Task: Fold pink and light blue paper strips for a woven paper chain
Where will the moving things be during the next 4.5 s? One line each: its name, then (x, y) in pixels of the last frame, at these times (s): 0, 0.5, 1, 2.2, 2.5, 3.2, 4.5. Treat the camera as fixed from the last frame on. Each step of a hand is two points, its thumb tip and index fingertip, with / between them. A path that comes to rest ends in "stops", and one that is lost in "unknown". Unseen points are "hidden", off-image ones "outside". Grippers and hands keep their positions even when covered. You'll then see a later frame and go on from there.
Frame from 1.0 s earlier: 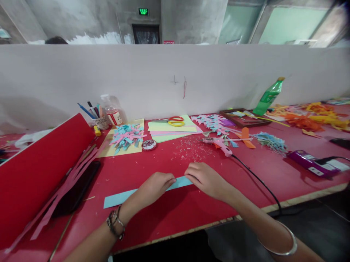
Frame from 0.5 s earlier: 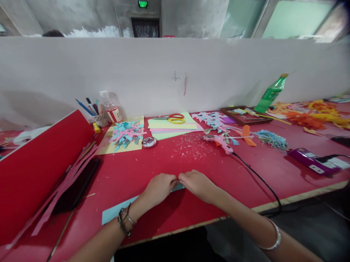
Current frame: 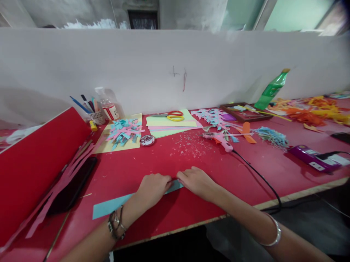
light blue paper strip: (130, 199) (168, 190) (171, 187) (172, 187) (173, 186) (166, 187) (114, 202)
left hand: (172, 183)/(168, 185) (164, 186)/(166, 184) (159, 200)/(171, 194) (160, 199)/(171, 194) (160, 198)/(171, 195) (165, 191)/(172, 179) (162, 182)/(160, 186)
right hand: (181, 180)/(181, 180) (180, 180)/(181, 179) (181, 179)/(181, 179) (189, 183)/(189, 173) (201, 177)/(201, 169) (180, 182)/(176, 176) (167, 180)/(172, 188)

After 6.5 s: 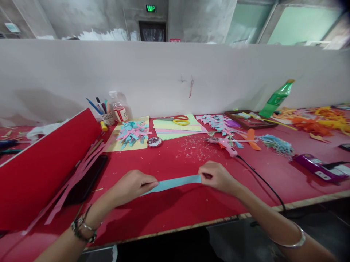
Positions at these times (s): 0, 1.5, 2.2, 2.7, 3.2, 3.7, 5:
light blue paper strip: (163, 186) (167, 178) (173, 168) (166, 170) (156, 167) (167, 172) (160, 170)
left hand: (157, 182)/(147, 192) (128, 175)/(126, 181) (169, 167)/(164, 174) (163, 166)/(154, 173) (151, 164)/(143, 173) (160, 168)/(160, 172) (158, 158)/(159, 160)
right hand: (203, 174)/(205, 180) (204, 174)/(210, 182) (180, 158)/(180, 160) (179, 166)/(179, 169) (186, 149)/(182, 150) (166, 168)/(168, 172) (165, 175)/(167, 176)

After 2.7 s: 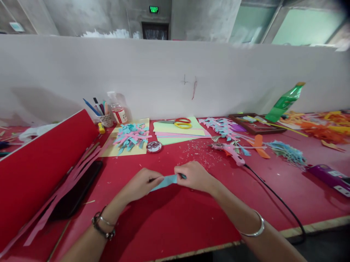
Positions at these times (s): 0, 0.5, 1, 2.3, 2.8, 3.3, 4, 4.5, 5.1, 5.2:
light blue paper strip: (166, 182) (155, 178) (168, 183) (159, 182) (164, 199) (172, 200) (174, 203) (186, 199) (186, 193) (186, 193)
left hand: (163, 177)/(152, 185) (150, 175)/(140, 185) (160, 178)/(159, 182) (157, 168)/(159, 168) (149, 160)/(154, 162) (157, 165)/(163, 161) (158, 164)/(162, 161) (156, 164)/(158, 158) (148, 159)/(147, 150) (148, 160)/(146, 149)
right hand: (180, 176)/(181, 180) (188, 158)/(184, 158) (166, 179)/(168, 184) (165, 189)/(167, 190) (169, 201)/(171, 199) (166, 187)/(169, 183) (164, 182)/(169, 185) (166, 173)/(164, 179) (176, 187)/(169, 180) (176, 185)/(170, 181)

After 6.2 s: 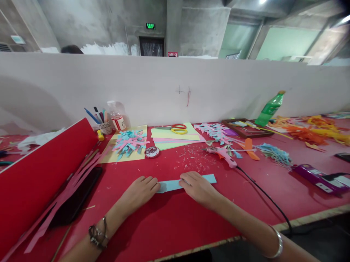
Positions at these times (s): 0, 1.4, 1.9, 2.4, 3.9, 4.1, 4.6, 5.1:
light blue paper strip: (173, 186) (179, 191) (178, 191) (176, 192) (174, 190) (177, 190) stops
left hand: (154, 189)/(157, 189) (168, 198)/(171, 197) (160, 194)/(157, 197) (155, 193)/(153, 194) (145, 225)/(153, 198) (144, 223)/(153, 198) (147, 216)/(155, 195) (164, 195)/(168, 191)
right hand: (182, 186)/(182, 186) (201, 197)/(196, 195) (185, 190)/(188, 192) (184, 188)/(188, 188) (173, 209)/(168, 195) (194, 206)/(187, 191) (225, 195)/(219, 184) (189, 193)/(183, 185)

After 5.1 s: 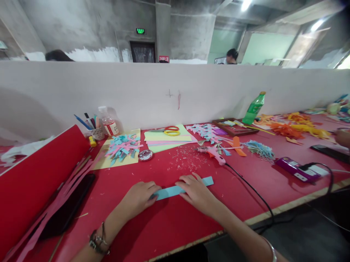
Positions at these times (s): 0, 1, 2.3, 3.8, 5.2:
light blue paper strip: (171, 191) (159, 206) (155, 202) (161, 195) (160, 205)
right hand: (181, 192)/(176, 186) (167, 200)/(167, 202) (162, 196)/(163, 199) (172, 185)/(172, 190) (160, 200)/(162, 203)

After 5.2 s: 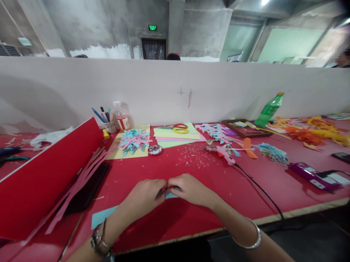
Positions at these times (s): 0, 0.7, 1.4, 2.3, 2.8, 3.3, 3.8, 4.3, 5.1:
light blue paper strip: (170, 195) (188, 172) (173, 183) (166, 174) (164, 165) (180, 200) (173, 203) (174, 206) (179, 204)
left hand: (163, 191)/(163, 193) (123, 181)/(122, 184) (169, 178)/(167, 183) (156, 168)/(152, 175) (150, 150)/(154, 149) (177, 169)/(176, 175) (170, 154)/(172, 163) (171, 157)/(169, 166) (168, 156)/(169, 164)
right hand: (169, 191)/(171, 194) (202, 173)/(204, 180) (175, 180)/(176, 182) (174, 171)/(178, 177) (168, 164)/(169, 174) (174, 155)/(176, 161) (173, 159)/(175, 166) stops

